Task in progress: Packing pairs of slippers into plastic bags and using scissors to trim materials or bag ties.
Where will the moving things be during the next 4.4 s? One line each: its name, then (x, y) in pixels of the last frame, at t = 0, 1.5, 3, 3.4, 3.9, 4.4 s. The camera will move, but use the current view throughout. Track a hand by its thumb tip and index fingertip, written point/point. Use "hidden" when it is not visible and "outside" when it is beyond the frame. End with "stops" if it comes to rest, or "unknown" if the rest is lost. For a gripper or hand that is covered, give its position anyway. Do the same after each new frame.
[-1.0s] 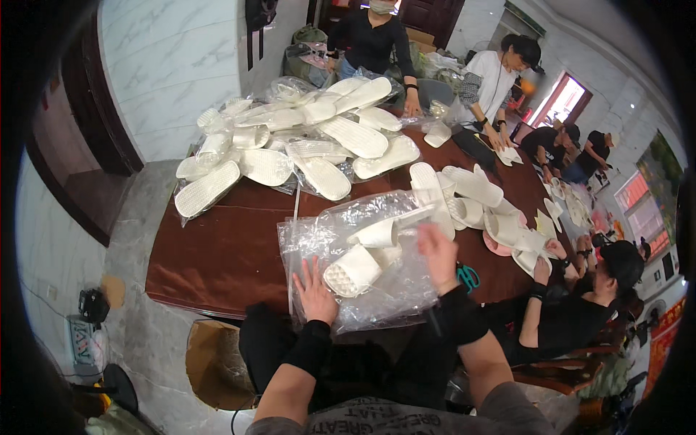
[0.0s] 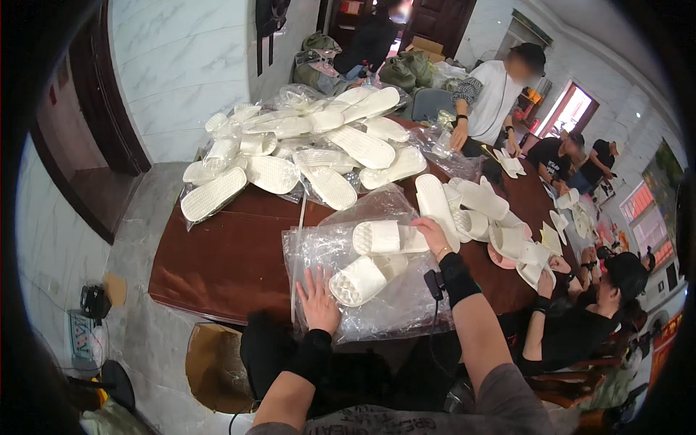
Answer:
white slipper: (391, 237) (347, 250) (376, 262) (379, 263) (372, 256) (399, 252)
white slipper: (365, 277) (359, 288) (374, 300) (376, 301) (371, 294) (388, 287)
clear plastic bag: (370, 272) (356, 278) (358, 288) (361, 288) (358, 287) (372, 282)
left hand: (331, 295)/(330, 271) (340, 293)/(327, 273) (296, 277)/(291, 271) (307, 280)/(301, 277) (299, 275)/(291, 266) (336, 286)/(322, 264)
right hand: (416, 225)/(410, 218) (366, 264)/(355, 262) (378, 279)/(374, 275) (382, 279)/(378, 274) (374, 273)/(372, 268) (393, 270)/(393, 265)

